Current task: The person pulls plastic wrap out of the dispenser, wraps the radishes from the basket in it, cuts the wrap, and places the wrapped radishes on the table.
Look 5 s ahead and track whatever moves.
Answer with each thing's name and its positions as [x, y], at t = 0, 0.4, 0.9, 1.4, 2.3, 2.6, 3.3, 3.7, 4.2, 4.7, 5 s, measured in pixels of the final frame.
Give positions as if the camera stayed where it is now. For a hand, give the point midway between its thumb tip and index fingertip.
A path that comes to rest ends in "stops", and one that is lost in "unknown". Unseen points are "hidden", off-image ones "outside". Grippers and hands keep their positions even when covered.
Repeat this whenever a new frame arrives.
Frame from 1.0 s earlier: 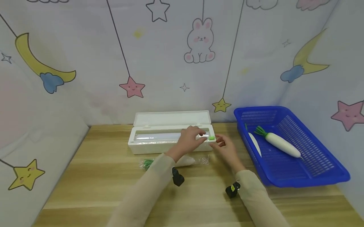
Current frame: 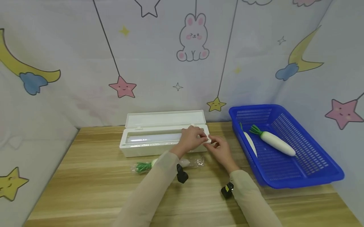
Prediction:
left hand: [204, 138] [203, 138] [203, 139] [196, 139] [143, 142] [132, 143] [124, 143] [122, 143] [123, 147] [129, 148] [129, 149]

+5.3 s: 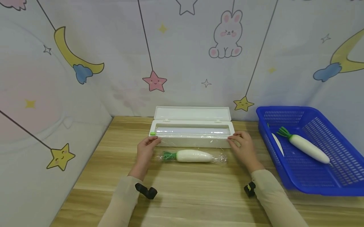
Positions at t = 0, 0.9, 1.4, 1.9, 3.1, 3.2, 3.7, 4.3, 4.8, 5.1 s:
white radish in plastic wrap: [191, 156] [191, 156] [191, 156] [191, 156] [190, 156] [190, 156] [191, 156] [193, 161] stops
left hand: [157, 138] [154, 146] [153, 158] [155, 160] [162, 156] [162, 155] [160, 151] [160, 157] [159, 159] [160, 161]
right hand: [224, 139] [228, 148] [227, 162] [227, 165] [214, 156] [214, 158] [216, 156] [221, 158] [222, 162] [221, 164]

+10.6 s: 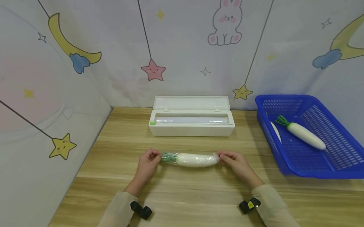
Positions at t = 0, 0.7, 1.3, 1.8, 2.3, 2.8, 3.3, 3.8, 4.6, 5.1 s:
white radish in plastic wrap: [191, 160] [191, 166] [192, 164] [192, 165] [192, 166] [192, 167] [192, 166] [191, 166] [145, 160] [129, 166]
left hand: [159, 154] [162, 161] [162, 161] [162, 161] [162, 162] [161, 159] [161, 160] [160, 162] [124, 141] [119, 142]
right hand: [215, 155] [213, 163] [212, 162] [212, 162] [213, 163] [215, 162] [216, 162] [213, 163] [165, 174] [140, 188]

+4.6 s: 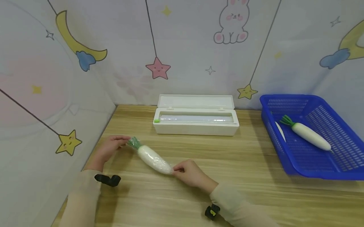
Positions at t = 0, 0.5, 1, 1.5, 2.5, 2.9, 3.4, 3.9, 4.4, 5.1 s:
white radish in plastic wrap: [151, 158] [135, 163] [132, 165] [136, 173] stops
left hand: [129, 139] [124, 140] [122, 140] [129, 128] [161, 124] [161, 123] [162, 122] [162, 118] [162, 116] [160, 113]
right hand: [169, 172] [145, 185] [141, 189] [184, 150] [227, 123] [226, 123] [227, 121] [228, 119] [225, 119] [228, 114]

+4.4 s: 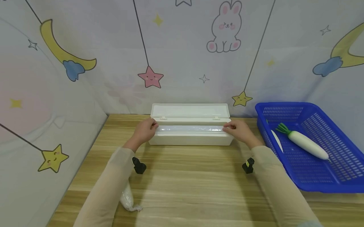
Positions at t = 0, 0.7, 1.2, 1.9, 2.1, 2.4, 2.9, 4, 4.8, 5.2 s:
clear plastic wrap sheet: [191, 129] [191, 126] [192, 125] [192, 124] [192, 122] [193, 119] [192, 113] [193, 104] [194, 139] [193, 166]
left hand: [155, 126] [153, 122] [154, 120] [154, 118] [153, 115] [151, 109] [148, 99] [142, 78] [128, 139] [128, 186]
right hand: [220, 128] [224, 123] [224, 120] [226, 117] [227, 114] [229, 109] [233, 99] [243, 77] [261, 137] [256, 186]

